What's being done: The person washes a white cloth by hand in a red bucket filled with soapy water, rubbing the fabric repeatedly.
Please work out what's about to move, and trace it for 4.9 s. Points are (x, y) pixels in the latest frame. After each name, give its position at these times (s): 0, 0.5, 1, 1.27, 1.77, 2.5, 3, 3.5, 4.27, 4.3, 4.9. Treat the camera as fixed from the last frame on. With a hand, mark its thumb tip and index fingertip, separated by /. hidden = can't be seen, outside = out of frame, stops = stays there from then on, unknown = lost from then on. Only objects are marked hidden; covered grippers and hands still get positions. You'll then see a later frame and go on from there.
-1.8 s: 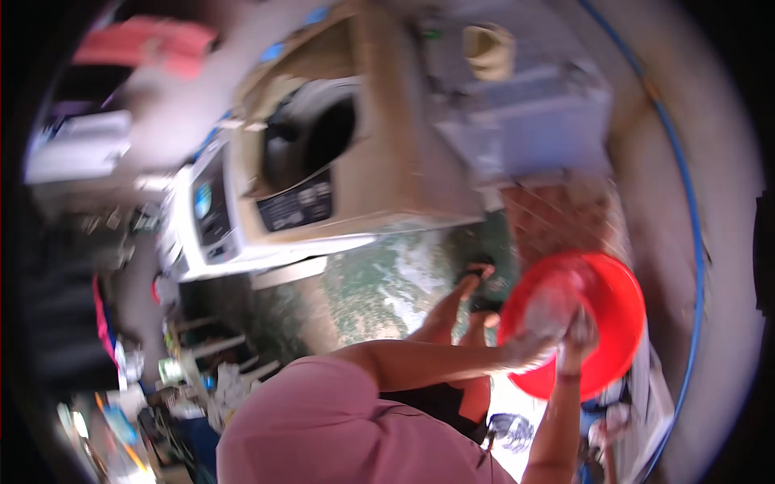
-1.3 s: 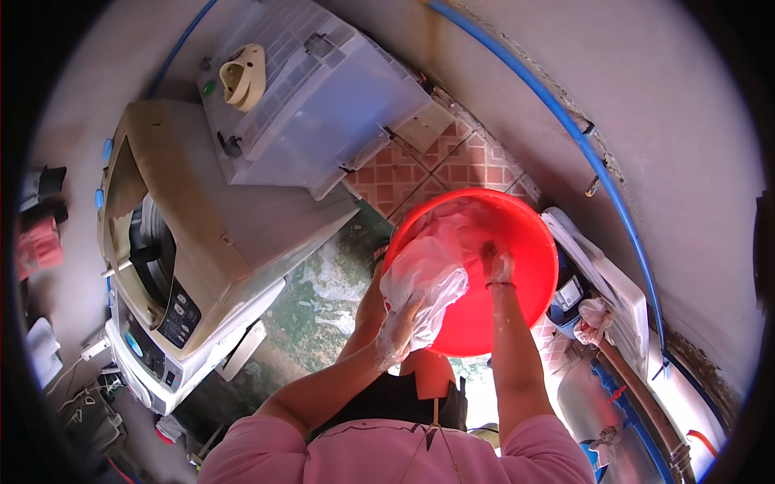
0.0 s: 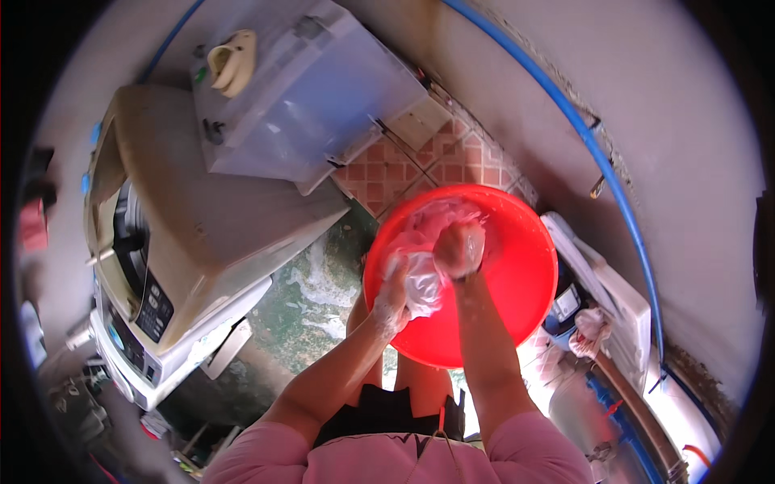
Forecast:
white cloth: (427, 257) (421, 267) (429, 276) (434, 279) (433, 279) (440, 276) hidden hidden (443, 277) (444, 279) (430, 285)
left hand: (407, 257)/(426, 258) (448, 300)/(451, 298) (464, 313)/(461, 303) (465, 314)/(463, 307) stops
right hand: (474, 227)/(467, 248) (425, 321)/(423, 297) (458, 315)/(476, 290) (466, 310)/(485, 286) (468, 306)/(486, 284) (462, 310)/(488, 289) unknown

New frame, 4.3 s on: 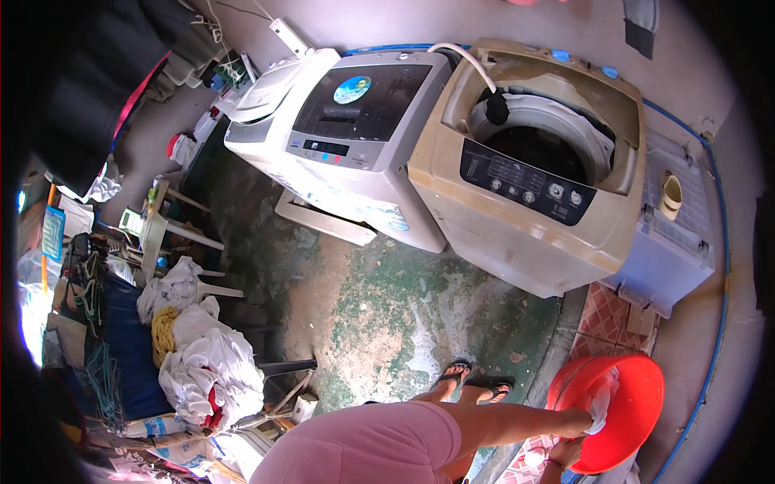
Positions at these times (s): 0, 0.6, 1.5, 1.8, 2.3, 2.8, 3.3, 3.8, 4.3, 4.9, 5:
white cloth: (599, 401) (606, 396) (625, 394) (615, 406) (620, 408) (631, 399) (618, 411) (665, 420) (642, 410) (640, 407) (643, 401)
small white soap bar: hidden hidden hidden hidden (549, 464) (549, 464) (549, 464) (549, 464) (549, 464) (546, 471) (570, 473)
left hand: (583, 435)/(581, 432) (590, 410)/(589, 400) (630, 375)/(621, 368) (598, 403)/(591, 406) (604, 405)/(598, 407) (637, 382)/(636, 376) (614, 405)/(609, 398) (659, 410)/(661, 404) (634, 423)/(643, 418) (631, 421)/(644, 414) (633, 418)/(647, 409)
right hand: (572, 428)/(583, 431) (588, 430)/(596, 423) (626, 423)/(625, 417) (637, 402)/(629, 404) (627, 399)/(625, 400) (636, 424)/(627, 424) (635, 395)/(628, 398) (702, 429)/(691, 423) (523, 456)/(522, 466) (528, 451)/(521, 465) (544, 465)/(538, 471)

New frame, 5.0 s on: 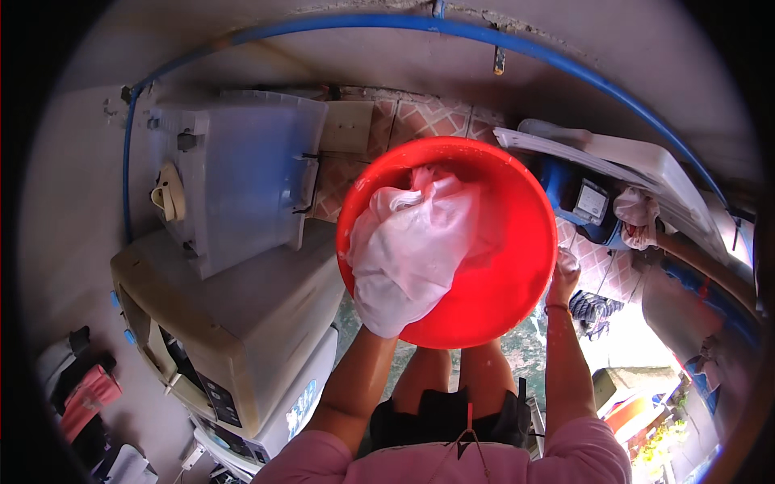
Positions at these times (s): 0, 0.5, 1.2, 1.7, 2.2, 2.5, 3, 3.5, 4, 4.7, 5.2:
white cloth: (409, 248) (389, 258) (412, 247) (409, 248) (408, 276) (416, 284) (421, 252) (444, 245) (446, 215) (433, 221) (424, 232)
small white soap bar: (566, 259) (474, 174) (456, 178) hidden hidden hidden hidden (526, 306) (561, 252) (555, 256) (555, 256)
left hand: (446, 255)/(431, 227) (417, 263)/(405, 240) (439, 260)/(437, 233) (416, 274)/(396, 249) (414, 286)/(413, 258) (434, 309)/(430, 275) (377, 309)/(374, 294) (475, 275)/(453, 202) (404, 230)/(414, 227) (401, 202)/(401, 197) (397, 253)/(403, 239)
right hand: (556, 258)/(568, 254) (480, 172)/(478, 161) (476, 170)/(462, 169) (363, 304)/(360, 285) (414, 232)/(412, 215) (435, 234)/(434, 221) (380, 304)/(378, 286) (524, 318)/(505, 295) (558, 245)/(562, 247) (468, 271)/(463, 253) (476, 249)/(459, 230)

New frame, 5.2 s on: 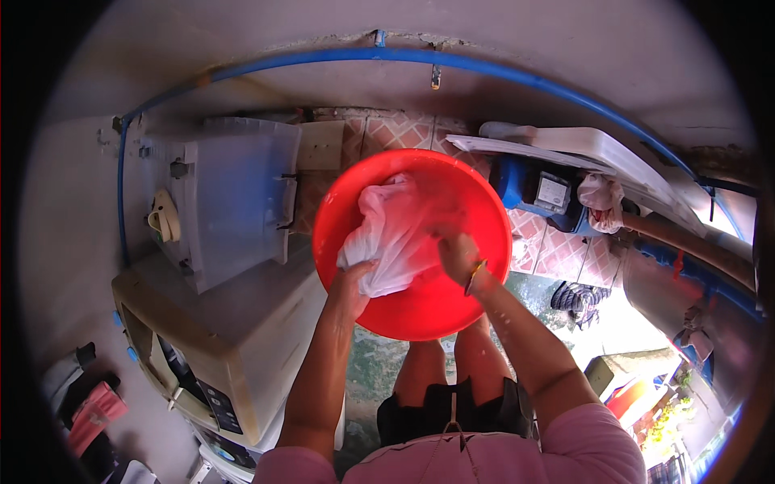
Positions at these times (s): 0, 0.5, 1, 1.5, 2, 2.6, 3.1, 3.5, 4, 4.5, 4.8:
white cloth: (394, 236) (363, 251) (368, 258) (382, 249) (401, 251) (405, 259) (401, 236) (411, 242) (411, 230) (370, 259) (398, 242)
left hand: (369, 256)/(376, 243) (340, 285)/(359, 265) (354, 290)/(354, 264) (364, 254)/(359, 240) (407, 252)/(414, 248) (390, 277)/(390, 260) (401, 256)/(394, 250) (426, 265)/(427, 265) (420, 266)/(426, 262) (354, 280)/(344, 263) (377, 262)/(386, 254)
right hand: (443, 247)/(426, 232) (389, 258)/(378, 247) (406, 256)/(390, 245) (428, 237)/(429, 239) (370, 305)/(378, 305) (421, 172)/(439, 191) (374, 263)/(378, 269) (393, 254)/(391, 253) (385, 270)/(386, 264) (411, 245)/(426, 243) (372, 289)/(373, 287)

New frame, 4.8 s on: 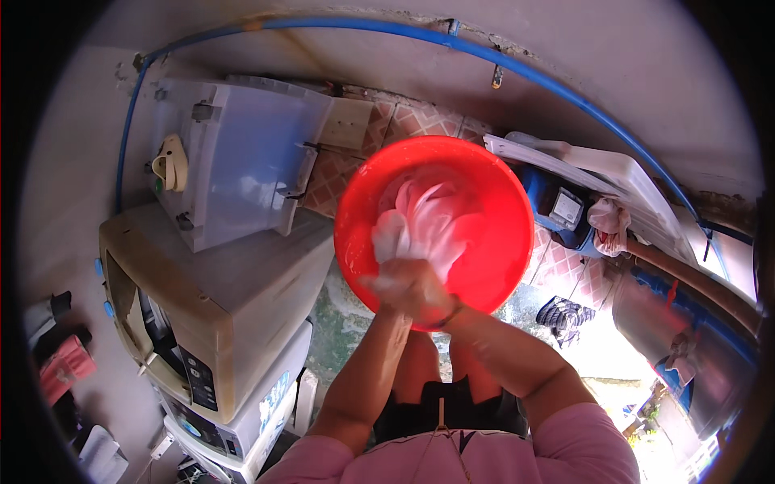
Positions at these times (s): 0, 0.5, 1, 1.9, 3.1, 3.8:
white cloth: (420, 230) (427, 248) (402, 259) (408, 258) (416, 263) (390, 248)
left hand: (393, 247)/(401, 242) (429, 261)/(422, 245) (377, 283)/(377, 262) (371, 279)/(370, 250) (386, 265)/(417, 258) (350, 242)/(352, 229)
right hand: (393, 271)/(393, 271) (405, 246)/(406, 241) (378, 198)/(377, 189) (459, 217)/(455, 213) (409, 228)/(419, 224) (452, 240)/(442, 242)

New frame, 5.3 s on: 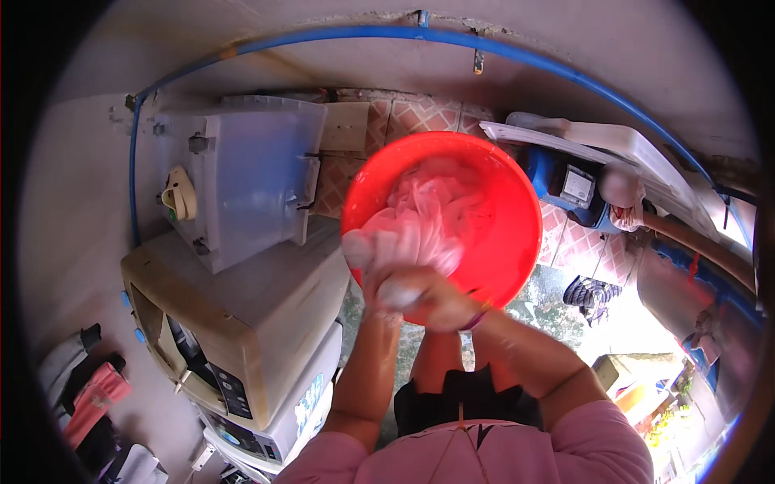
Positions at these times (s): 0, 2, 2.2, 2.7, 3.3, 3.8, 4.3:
white cloth: (414, 232) (425, 251) (419, 245) (419, 239) (415, 249) (418, 237) (429, 224)
left hand: (387, 258)/(389, 247) (394, 267)/(407, 251) (373, 265)/(391, 247) (376, 253)/(385, 236) (371, 253)/(400, 232) (390, 255)/(379, 231) (393, 227)/(399, 219)
right hand: (387, 317)/(383, 307) (428, 232)/(432, 224) (445, 183)/(445, 180) (442, 182)/(444, 178) (402, 199)/(400, 204) (441, 172)/(431, 186) (394, 254)/(391, 255)

